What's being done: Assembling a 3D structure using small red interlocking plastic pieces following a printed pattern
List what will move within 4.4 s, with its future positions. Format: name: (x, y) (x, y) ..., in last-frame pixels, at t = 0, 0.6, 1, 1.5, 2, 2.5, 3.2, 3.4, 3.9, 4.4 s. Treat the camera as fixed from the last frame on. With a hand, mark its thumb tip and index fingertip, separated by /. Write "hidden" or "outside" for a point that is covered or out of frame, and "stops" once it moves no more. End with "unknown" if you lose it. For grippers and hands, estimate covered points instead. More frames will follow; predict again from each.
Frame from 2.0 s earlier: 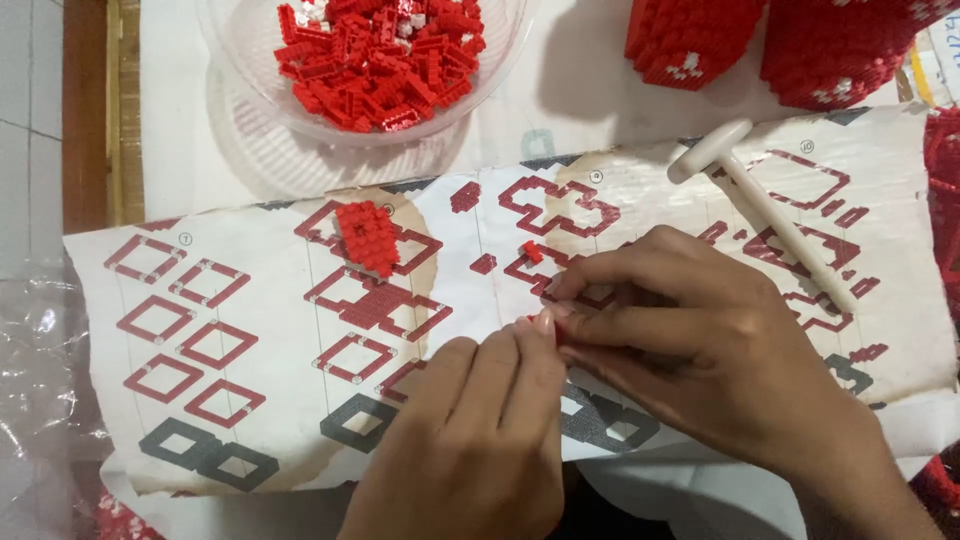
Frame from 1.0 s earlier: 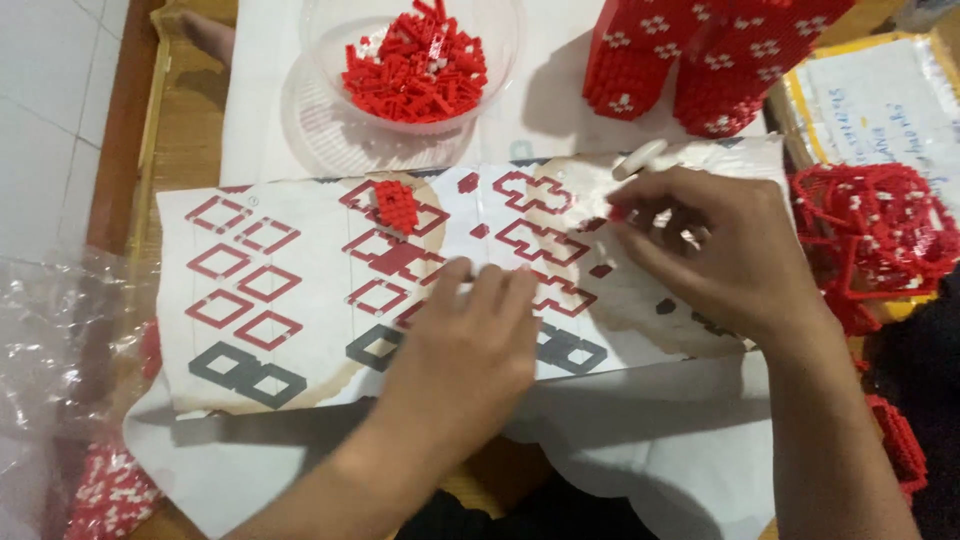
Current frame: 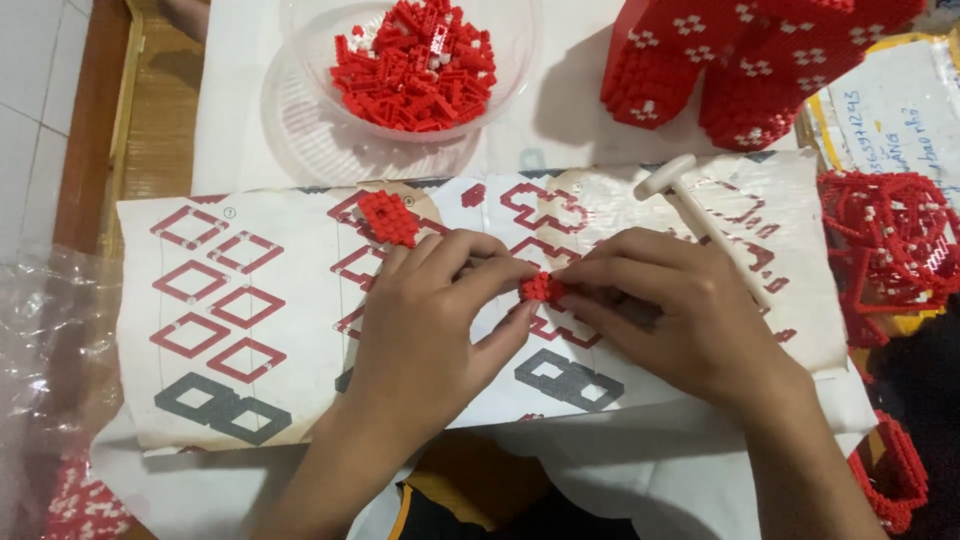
small red brick assembly: (537, 287) (535, 285) (534, 286) (531, 287) (530, 287) (537, 288) (535, 295) (536, 298) (551, 326) (515, 325)
left hand: (532, 299)/(529, 271) (531, 298)/(527, 273) (531, 298)/(528, 273) (528, 298)/(525, 273) (529, 296)/(525, 275) (526, 306)/(530, 285) (515, 315)/(511, 301) (509, 308)/(514, 302) (533, 341)/(530, 325) (527, 336)/(557, 301)
right hand: (562, 302)/(559, 280) (561, 301)/(559, 277) (564, 298)/(559, 280) (565, 301)/(560, 277) (565, 297)/(557, 276) (597, 295)/(586, 310) (568, 290)/(564, 278) (568, 290)/(564, 278) (697, 257)/(695, 233) (636, 304)/(633, 291)

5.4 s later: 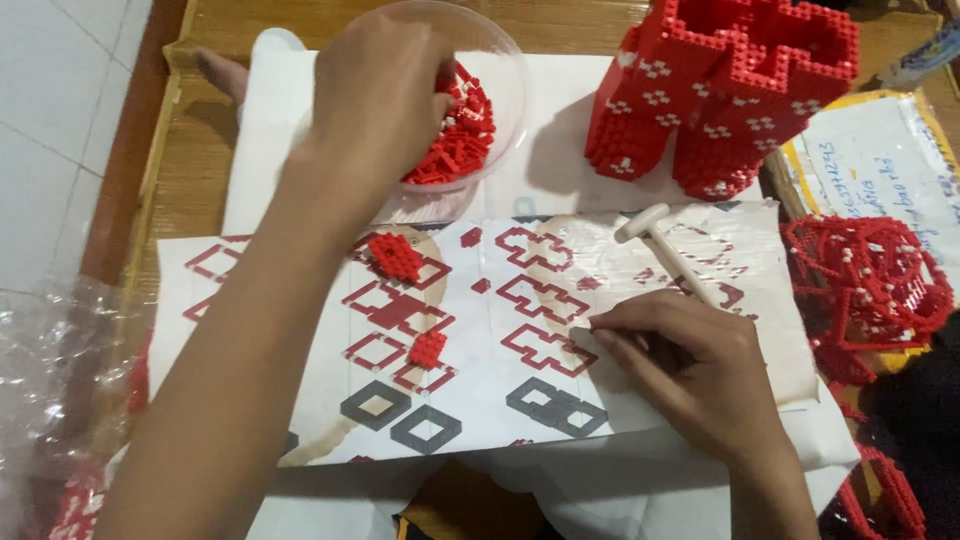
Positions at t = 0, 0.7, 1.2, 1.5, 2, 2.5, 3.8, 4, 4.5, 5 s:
small red brick assembly: (427, 349) (427, 349) (427, 349) (427, 349) (427, 349) (536, 320) (546, 327) stops
tiny red brick: hidden (436, 68) (580, 364) (575, 369) hidden hidden (552, 324) stops
left hand: (428, 88)/(424, 106) (434, 74)/(437, 71) (587, 377)/(587, 363) (582, 387)/(580, 345) (549, 370)/(563, 352) (537, 334)/(541, 302) (536, 334)/(534, 328) (537, 332)/(532, 324) (536, 333)/(530, 335) (536, 334)/(527, 337)
right hand: (603, 337)/(598, 327) (645, 320)/(644, 312) (592, 380)/(597, 350) (585, 398)/(587, 363) (586, 381)/(582, 363) (584, 358)/(586, 355) (565, 342)/(554, 320) (560, 340)/(554, 320) (558, 338)/(556, 324) (556, 337)/(563, 336)

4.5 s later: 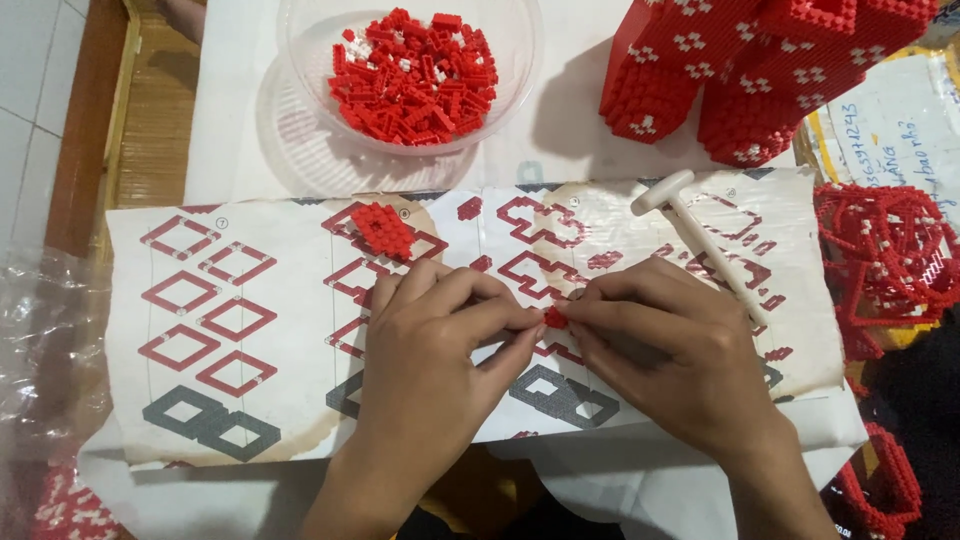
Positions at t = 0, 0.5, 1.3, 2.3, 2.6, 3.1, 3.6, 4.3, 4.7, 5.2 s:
small red brick assembly: (554, 316) (552, 317) (544, 322) (543, 301) (538, 290) (538, 292) hidden hidden (526, 293) (529, 304)
flat red brick plate: (382, 229) (382, 229) (382, 229) (377, 225) (360, 222) stops
left hand: (541, 321)/(534, 325) (540, 323)/(530, 326) (543, 323)/(529, 333) (525, 299)/(550, 276) (508, 288)/(550, 272) (505, 289)/(547, 272) (529, 294)/(532, 285) (509, 301)/(500, 293) (528, 307)/(502, 290) (539, 323)/(526, 288)
right hand: (565, 328)/(564, 312) (563, 326)/(571, 326) (566, 345)/(556, 330) (735, 266)/(729, 238) (706, 260)/(701, 235) (699, 260)/(697, 236) (598, 188)/(603, 179) (467, 99)/(435, 104) (473, 96)/(478, 87) (562, 308)/(541, 301)

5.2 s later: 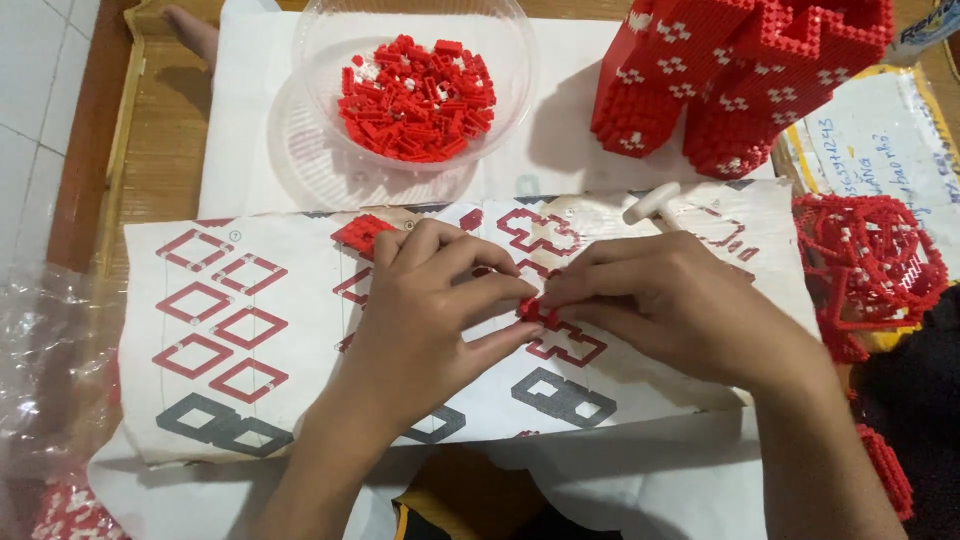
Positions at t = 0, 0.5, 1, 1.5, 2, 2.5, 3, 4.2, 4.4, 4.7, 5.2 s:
left hand: (540, 329)/(528, 296) (539, 322)/(530, 297) (539, 326)/(527, 300) (538, 326)/(529, 299) (540, 328)/(530, 301) (539, 328)/(523, 311) (534, 331)/(520, 315) (514, 306)/(546, 284) (521, 314)/(544, 286) (527, 312)/(537, 291) (523, 301)/(526, 282)
right hand: (563, 315)/(542, 309) (560, 317)/(555, 300) (554, 324)/(544, 292) (558, 318)/(546, 289) (556, 315)/(546, 289) (556, 322)/(544, 315) (543, 307)/(559, 297) (598, 359)/(626, 375) (599, 356)/(625, 378) (600, 356)/(623, 375) (634, 301)/(615, 295)

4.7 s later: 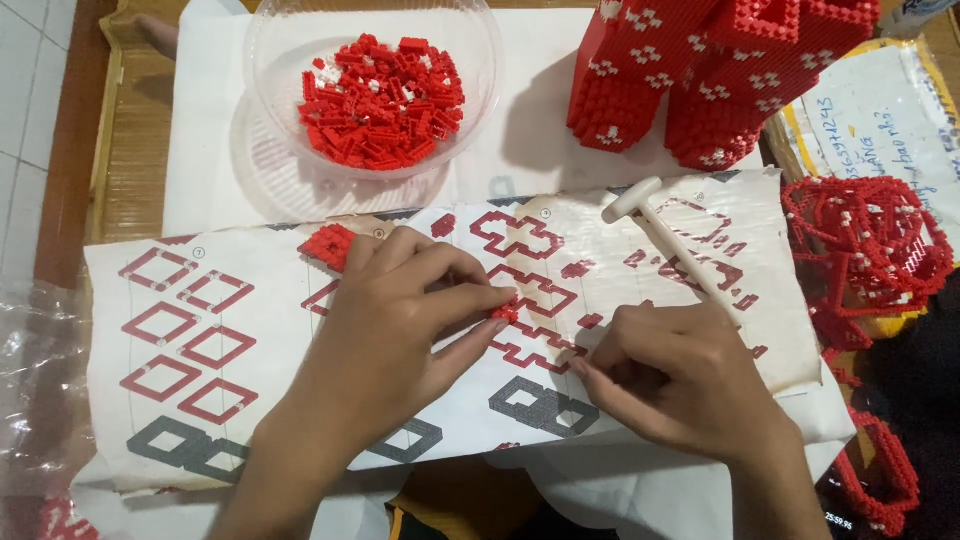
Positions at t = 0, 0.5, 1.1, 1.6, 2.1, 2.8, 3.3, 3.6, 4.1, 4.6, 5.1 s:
small red brick assembly: (506, 314) (494, 305) (491, 297) (490, 297) (489, 296) (489, 298) (492, 300) stops
tiny red brick: hidden hidden hidden hidden hidden hidden hidden hidden (514, 277) (534, 290) (510, 292)
left hand: (499, 323)/(509, 300) (494, 311)/(497, 292) (495, 318)/(475, 283) (492, 315)/(473, 289) (496, 313)/(479, 284) (487, 316)/(474, 287) (486, 319)/(475, 291) (488, 322)/(475, 291) (496, 320)/(497, 269) (499, 315)/(494, 285) (497, 311)/(487, 293)
right hand: (576, 366)/(601, 385) (608, 308)/(588, 303) (468, 40)/(457, 54) (453, 76)/(431, 71) (434, 43)/(427, 43) (439, 80)/(425, 75) (437, 77)/(430, 89) (438, 78)/(444, 91) (531, 286)/(523, 269) (545, 305)/(532, 285) (522, 302)/(517, 293)

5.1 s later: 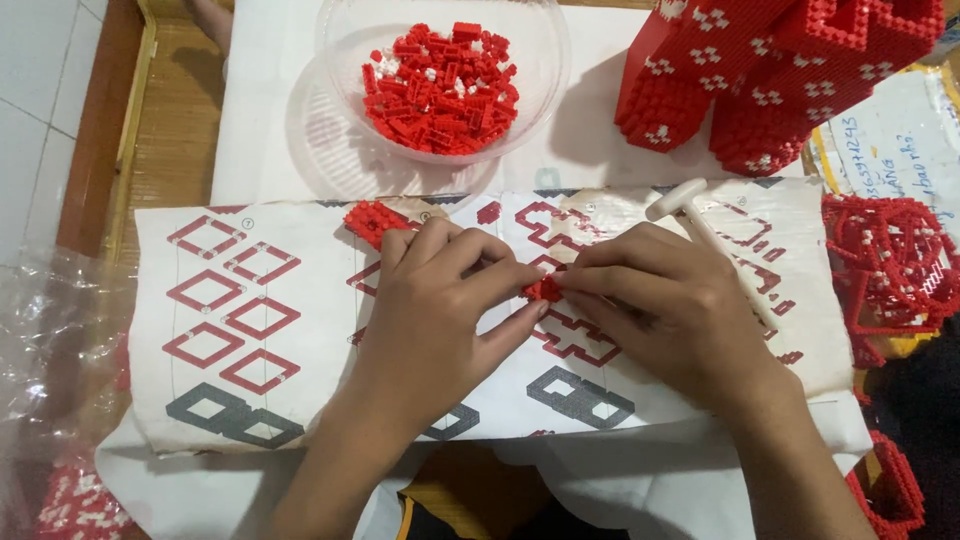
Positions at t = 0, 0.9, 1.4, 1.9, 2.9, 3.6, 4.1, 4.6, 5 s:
left hand: (541, 299)/(534, 280) (538, 294)/(533, 282) (538, 294)/(540, 282) (541, 295)/(537, 282) (566, 317)/(535, 269) (533, 289)/(541, 281) (549, 290)/(543, 273) (541, 285)/(543, 273) (531, 306)/(532, 281)
right hand: (566, 292)/(562, 282) (564, 293)/(565, 293) (567, 293)/(567, 295) (564, 295)/(567, 289) (778, 245)/(758, 251) (762, 261)/(740, 257) (758, 263)/(731, 265) (748, 259)/(725, 257) (610, 102)/(592, 80)

